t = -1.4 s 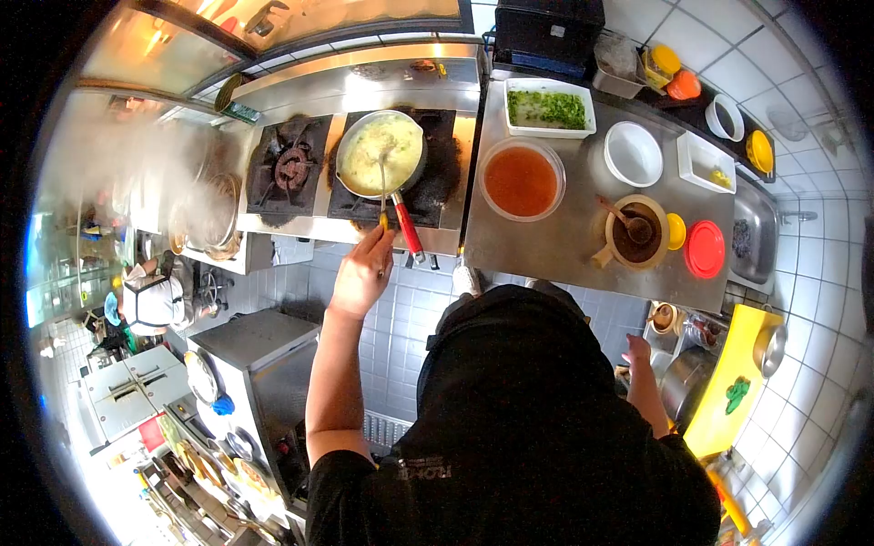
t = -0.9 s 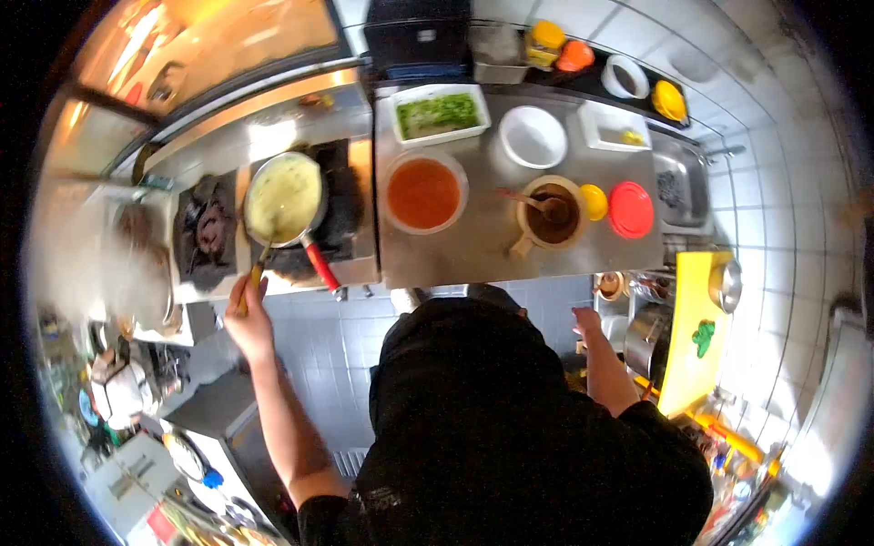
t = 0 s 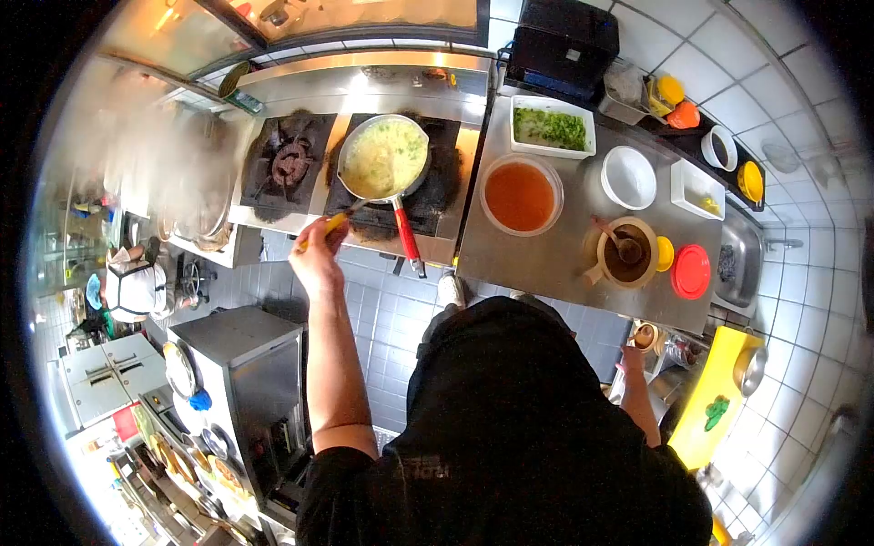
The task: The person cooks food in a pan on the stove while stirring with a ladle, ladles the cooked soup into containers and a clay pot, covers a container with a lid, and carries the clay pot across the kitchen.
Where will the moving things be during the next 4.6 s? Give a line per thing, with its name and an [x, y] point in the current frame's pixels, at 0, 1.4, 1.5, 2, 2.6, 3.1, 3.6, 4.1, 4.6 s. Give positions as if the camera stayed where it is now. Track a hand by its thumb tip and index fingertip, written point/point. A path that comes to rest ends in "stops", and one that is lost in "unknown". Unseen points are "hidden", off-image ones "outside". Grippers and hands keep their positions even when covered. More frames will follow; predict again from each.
metal ladle with yellow handle: [352, 209] [368, 183] [371, 174] [355, 205] [360, 188] [366, 205] [350, 187] [372, 201] [415, 209]
left hand: [320, 221]/[326, 218] [364, 232]/[370, 214] [359, 228]/[370, 213] [342, 228]/[344, 220] [359, 227]/[357, 214] [335, 221]/[343, 214] [331, 224]/[334, 213] [375, 255]/[381, 238] [404, 264]/[410, 246]
right hand: [613, 366]/[619, 344] [615, 363]/[619, 343] [616, 360]/[619, 341] [605, 375]/[612, 352] [613, 363]/[618, 340] [609, 369]/[616, 346] [609, 366]/[615, 344] [612, 368]/[617, 346] [640, 351]/[640, 355]

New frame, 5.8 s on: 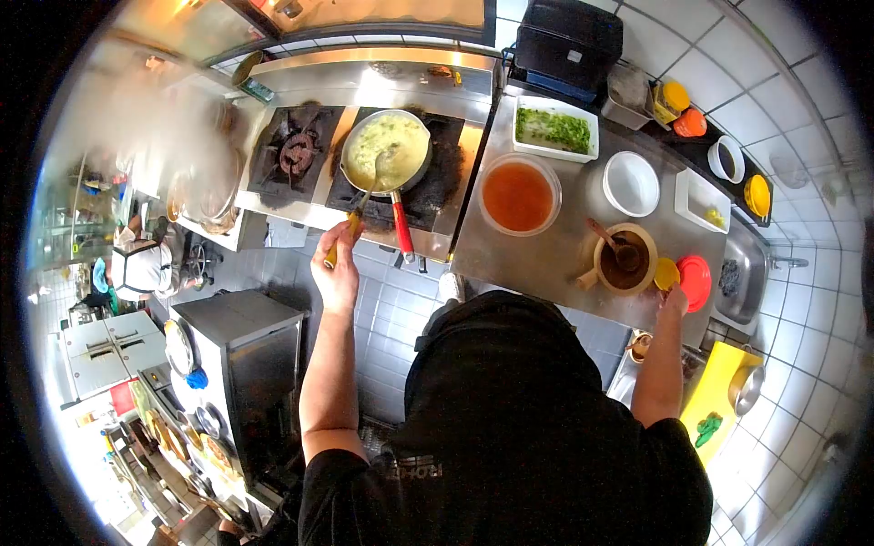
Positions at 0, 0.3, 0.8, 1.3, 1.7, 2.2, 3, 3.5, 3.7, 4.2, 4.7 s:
metal ladle with yellow handle: [367, 195] [364, 194] [368, 187] [383, 174] [342, 205] [375, 203] [358, 211] [393, 195] stops
small yellow bowl: [666, 274] [677, 282] [696, 291] [672, 243] [564, 199] [463, 166] [476, 172] [654, 472] [663, 532] [693, 394] [693, 325]
left hand: [345, 233]/[350, 225] [369, 255]/[373, 236] [359, 221]/[358, 209] [371, 188]/[371, 181] [306, 220]/[314, 215] [314, 255]/[326, 243] [355, 243]/[354, 229] [401, 242]/[408, 227] [402, 241]/[408, 227] [401, 239]/[405, 225] [393, 237]/[398, 224]
right hand: [672, 282]/[667, 286] [684, 285]/[693, 281] [697, 299]/[707, 293] [678, 259]/[678, 252] [580, 213]/[577, 202] [480, 175]/[473, 168] [514, 168]/[496, 173] [786, 459]/[683, 400] [751, 521]/[683, 446] [766, 537]/[703, 465] [761, 311]/[755, 270]

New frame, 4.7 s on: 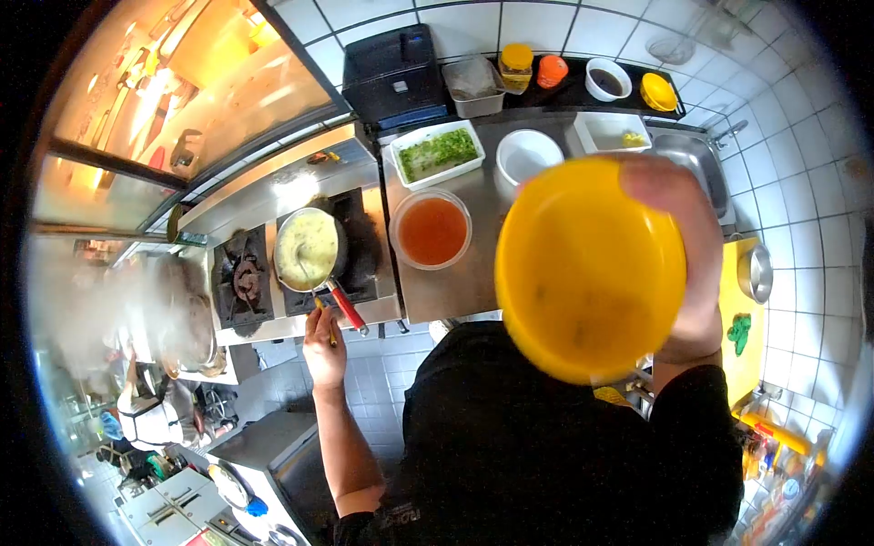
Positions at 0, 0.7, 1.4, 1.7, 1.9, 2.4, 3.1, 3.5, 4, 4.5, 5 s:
metal ladle with yellow handle: [310, 285] [319, 283] [310, 279] [321, 266] [325, 269] [341, 281] [297, 281] [298, 294] [292, 294] [287, 290] [291, 286]
small yellow bowl: [591, 270] [642, 180] [605, 183] [592, 181] stops
round white plastic container: [527, 156] [527, 156] [527, 156] [527, 156] [527, 156] [536, 146] [622, 241] [618, 251] [607, 247] [596, 242] [596, 242]
clay pot with wooden spoon: [558, 229] [558, 229] [558, 229] [558, 229] [558, 229] [558, 229] [558, 229] [558, 229] [544, 228] [533, 225] [533, 225]
left hand: [331, 321]/[329, 309] [333, 317]/[332, 305] [328, 315]/[327, 299] [339, 306]/[338, 288] [341, 311]/[342, 296] [343, 327]/[345, 308] [320, 319]/[318, 305] [283, 328]/[287, 319] [284, 334]/[286, 324] [311, 329]/[307, 313] [294, 319]/[292, 310]
right hand: [617, 219]/[587, 180] [683, 171]/[666, 173] [617, 190]/[611, 194] [605, 191]/[613, 189] [584, 179]/[594, 172] [566, 160]/[571, 154] [637, 263]/[635, 265] [630, 277]/[629, 281] [619, 277]/[619, 277] [622, 276]/[622, 281] [594, 313]/[588, 328]

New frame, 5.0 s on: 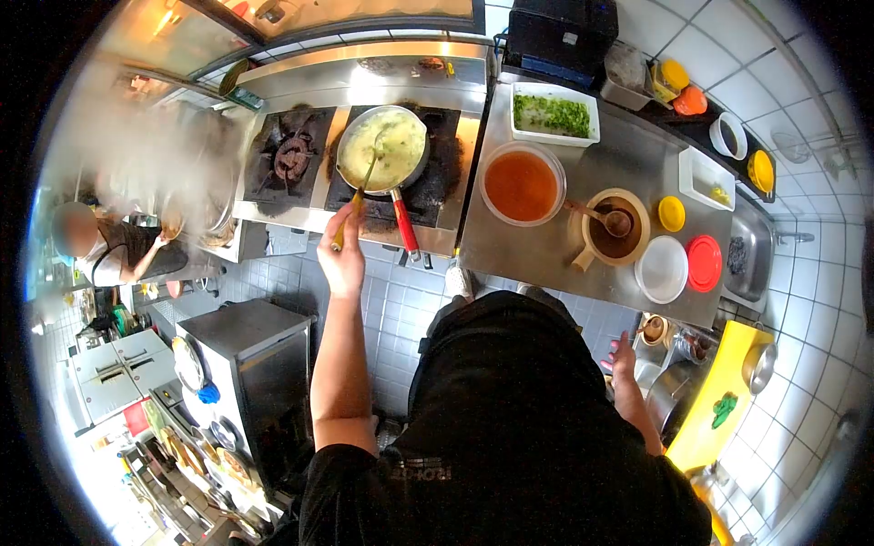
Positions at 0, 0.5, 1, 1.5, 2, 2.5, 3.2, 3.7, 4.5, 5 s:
metal ladle with yellow handle: [365, 182] [366, 195] [320, 208] [317, 191] [340, 194] [361, 163] [329, 150] [309, 183] [366, 174] [765, 234]
left hand: [353, 218]/[355, 208] [369, 266]/[379, 246] [296, 248]/[301, 237] [286, 209]/[293, 201] [299, 203]/[308, 197] [324, 164]/[332, 161] [294, 156]/[301, 155] [273, 196]/[282, 191] [305, 186]/[315, 175] [773, 229]/[761, 213]
right hand: [625, 331]/[611, 342] [581, 335]/[567, 339] [578, 332]/[562, 331] [575, 336]/[563, 333] [575, 338]/[561, 335] [577, 338]/[563, 332] [580, 332]/[563, 334] [565, 338]/[551, 341] [559, 363]/[542, 369] [623, 387]/[610, 390]

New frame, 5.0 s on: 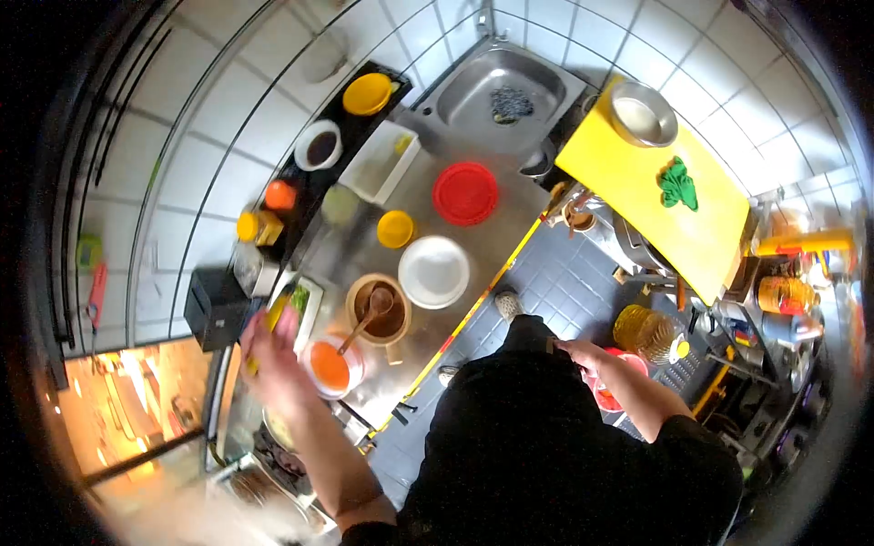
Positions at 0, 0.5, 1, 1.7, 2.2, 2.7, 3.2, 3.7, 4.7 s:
metal ladle with yellow handle: [296, 276] [469, 36] [491, 40] [277, 357] [273, 491] [283, 473] [283, 462] [286, 478] [288, 451]
left hand: [256, 324]/[261, 311] [467, 112]/[480, 82] [494, 118]/[503, 91] [316, 389]/[302, 380] [295, 505]/[285, 501] [307, 493]/[301, 489] [310, 483]/[301, 475] [291, 502]/[289, 490] [294, 464]/[293, 460]
right hand: [554, 343]/[553, 354] [585, 338]/[580, 342] [584, 349]/[584, 343] [493, 349]/[487, 345] [377, 451]/[380, 449] [367, 435]/[365, 435] [366, 448]/[373, 460] [318, 454]/[324, 453] [320, 447]/[324, 441]

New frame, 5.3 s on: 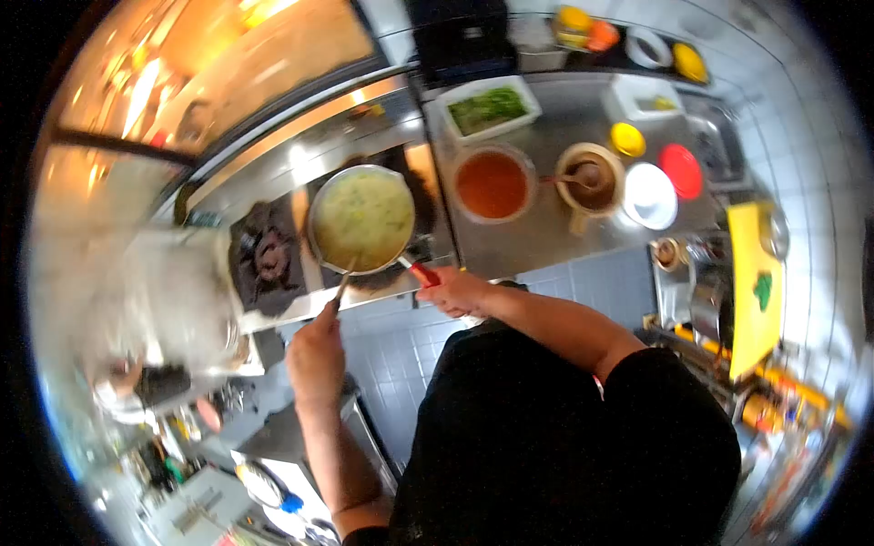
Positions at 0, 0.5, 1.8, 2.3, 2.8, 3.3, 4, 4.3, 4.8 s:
metal ladle with yellow handle: [343, 284] [495, 252] [678, 225] [686, 235] [674, 225] [687, 211] [696, 226] [698, 231] [691, 219]
saucepan with red handle: [362, 220] [498, 201] [672, 206] [669, 205] [667, 205] [673, 207] [681, 206] [688, 209] [698, 212]
left hand: [334, 322]/[333, 309] [478, 285]/[478, 262] [672, 231]/[669, 216] [673, 240]/[670, 227] [663, 236]/[663, 219] [675, 224]/[671, 209] [683, 236]/[681, 223] [688, 240]/[686, 224] [654, 235]/[671, 221]
right hand: [420, 296]/[428, 293] [525, 327]/[533, 326] [686, 296]/[686, 297] [676, 297]/[677, 297] [671, 295]/[671, 297] [676, 296]/[679, 298] [682, 293]/[683, 296] [685, 291]/[689, 294] [690, 289]/[694, 291]

